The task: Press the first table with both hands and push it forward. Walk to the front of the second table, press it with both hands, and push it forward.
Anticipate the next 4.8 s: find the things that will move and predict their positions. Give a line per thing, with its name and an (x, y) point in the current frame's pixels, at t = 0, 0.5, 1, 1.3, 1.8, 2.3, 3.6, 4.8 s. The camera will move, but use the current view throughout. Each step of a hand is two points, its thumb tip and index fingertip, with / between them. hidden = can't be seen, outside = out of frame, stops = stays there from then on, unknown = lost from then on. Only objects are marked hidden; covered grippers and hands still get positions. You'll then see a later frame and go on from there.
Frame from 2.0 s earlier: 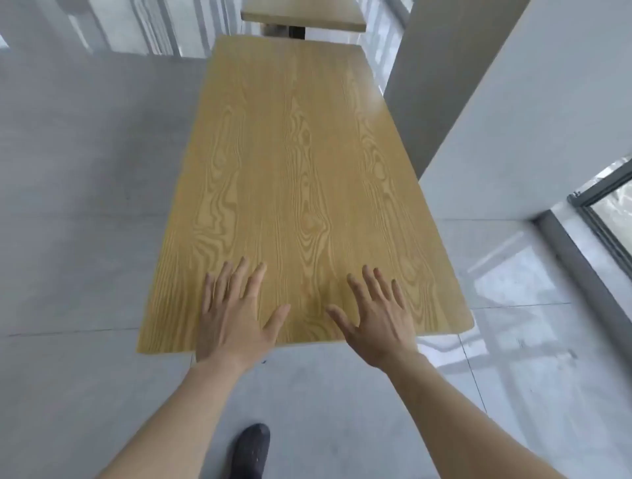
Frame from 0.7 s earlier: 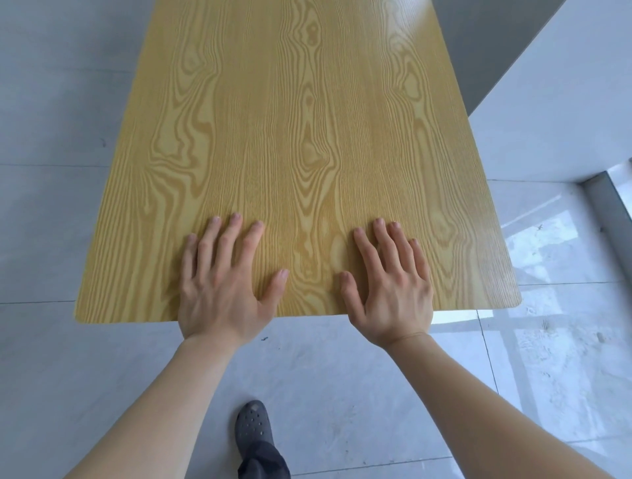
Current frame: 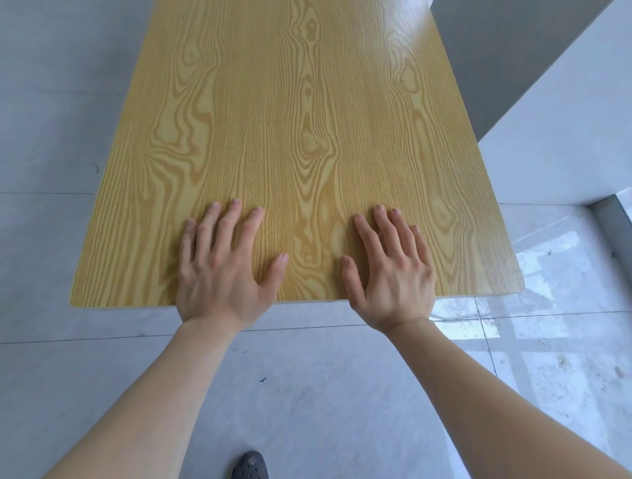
yellow wood-grain table: (301, 109) (301, 107) (300, 93) (308, 60) stops
left hand: (279, 253)/(252, 211) (279, 247)/(252, 205) (283, 250)/(255, 204) (281, 252)/(251, 208) (47, 155)/(60, 117) outside outside outside
right hand: (350, 255)/(367, 216) (350, 249)/(366, 211) (347, 249)/(365, 211) (347, 270)/(358, 244) (270, 215)/(305, 171) outside outside outside

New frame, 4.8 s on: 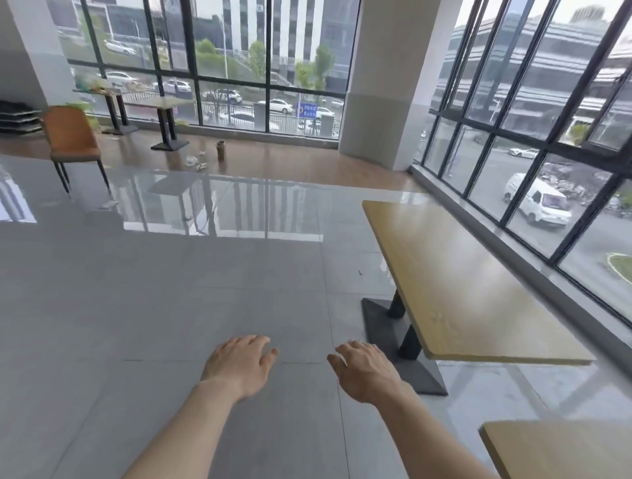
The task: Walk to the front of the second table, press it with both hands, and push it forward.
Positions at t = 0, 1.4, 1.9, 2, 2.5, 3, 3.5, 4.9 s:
yellow wood-grain table: (456, 269) (456, 269) (456, 269) (456, 269) (456, 269) (456, 269) (435, 290) (450, 295)
left hand: (274, 347)/(269, 336) (314, 152)/(313, 155) (355, 149)/(355, 152) (367, 147)/(367, 150) (435, 162)/(439, 167) (434, 187)/(438, 194) (409, 208)/(414, 213) (416, 221)/(423, 226)
right hand: (330, 352)/(337, 349) (330, 157)/(334, 161) (366, 155)/(370, 160) (378, 154)/(382, 159) (436, 173)/(439, 181) (412, 189)/(409, 196) (392, 207)/(387, 213) (396, 221)/(393, 226)

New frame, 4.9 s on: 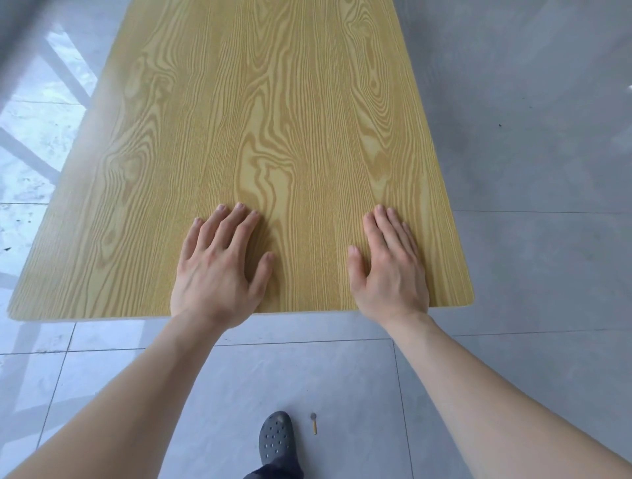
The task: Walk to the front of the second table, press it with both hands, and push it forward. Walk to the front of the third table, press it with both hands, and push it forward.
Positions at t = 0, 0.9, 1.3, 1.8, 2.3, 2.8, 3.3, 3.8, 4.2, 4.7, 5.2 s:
yellow wood-grain table: (252, 119) (254, 83) (254, 83) (254, 83) (254, 83) (254, 83) (254, 83) (254, 83) (254, 83) (241, 76) (224, 89)
left hand: (266, 255)/(251, 217) (279, 233)/(266, 208) (423, 173)/(395, 149) outside outside outside outside outside outside outside outside
right hand: (357, 248)/(374, 216) (367, 243)/(379, 217) (514, 199)/(509, 196) outside outside outside outside outside outside outside outside

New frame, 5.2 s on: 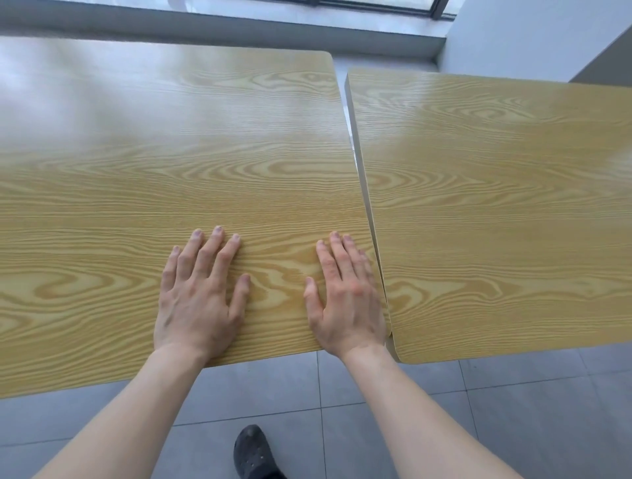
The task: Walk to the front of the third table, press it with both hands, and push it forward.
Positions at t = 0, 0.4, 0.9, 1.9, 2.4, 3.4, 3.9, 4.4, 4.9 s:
yellow wood-grain table: (163, 193) (157, 209) (157, 209) (204, 220) (208, 221) (179, 222) (179, 222) (175, 211) (176, 209)
left hand: (244, 276)/(233, 237) (230, 233)/(222, 204) (247, 61)/(235, 46) (265, 52)/(249, 79) (270, 55)/(255, 80) (270, 58)/(257, 54) (279, 168)/(266, 145) (290, 283)/(275, 241) (294, 281)/(278, 238)
right hand: (312, 278)/(325, 243) (321, 237)/(331, 213) (313, 70)/(320, 59) (283, 54)/(297, 74) (288, 56)/(302, 76) (291, 61)/(302, 63) (320, 188)/(328, 170) (315, 278)/(323, 248) (321, 274)/(326, 243)

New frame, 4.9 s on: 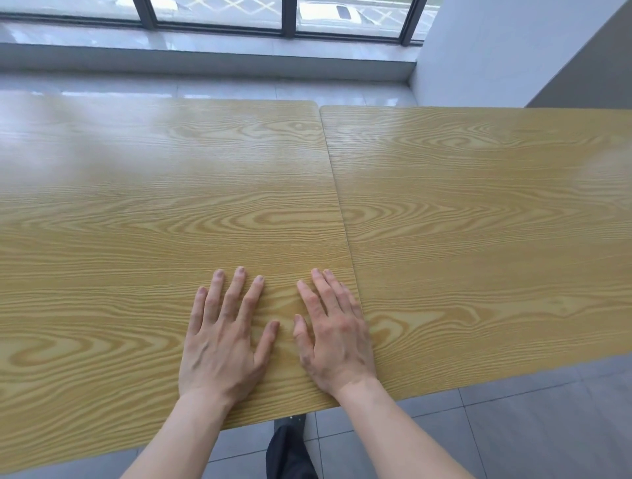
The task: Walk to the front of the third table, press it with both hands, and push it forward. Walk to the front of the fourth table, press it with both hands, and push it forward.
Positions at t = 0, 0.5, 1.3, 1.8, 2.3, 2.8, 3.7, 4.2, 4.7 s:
yellow wood-grain table: (158, 247) (156, 257) (162, 245) (157, 249) (58, 261) (58, 261) hidden hidden hidden
left hand: (273, 324)/(256, 281) (273, 323)/(256, 282) (274, 331)/(257, 286) (274, 328)/(257, 283) (246, 338)/(234, 313) (199, 475)/(182, 399) outside outside outside
right hand: (300, 315)/(305, 282) (298, 316)/(304, 283) (296, 326)/(306, 288) (296, 323)/(306, 287) (287, 335)/(303, 301) outside/(395, 409) unknown

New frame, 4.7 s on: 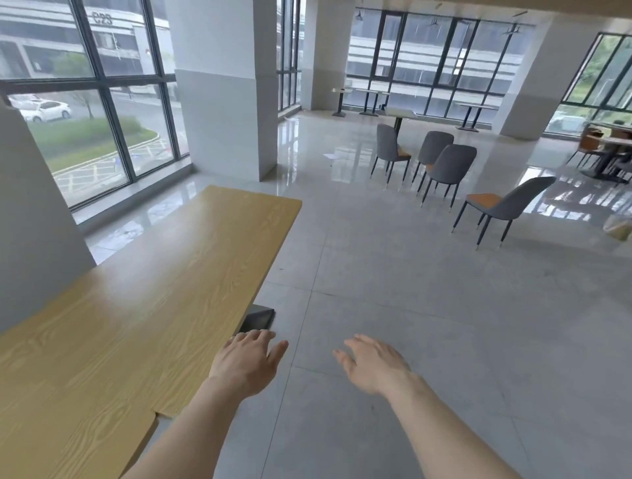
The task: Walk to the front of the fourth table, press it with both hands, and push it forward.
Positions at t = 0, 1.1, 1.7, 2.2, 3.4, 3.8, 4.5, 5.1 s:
yellow wood-grain table: (183, 286) (183, 286) (181, 299) (166, 307) (205, 295) (205, 295) (175, 312) (147, 309)
left hand: (285, 339)/(276, 328) (199, 309)/(181, 313) (198, 322)/(174, 323) (185, 318)/(160, 318) (130, 285)/(105, 285) (76, 266)/(52, 268) (38, 291)/(30, 310) (28, 299)/(20, 318)
right hand: (337, 350)/(350, 344) (210, 292)/(202, 282) (210, 306)/(200, 294) (198, 302)/(190, 290) (170, 272)/(165, 263) (122, 256)/(121, 250) (66, 274)/(91, 271) (57, 281)/(83, 276)

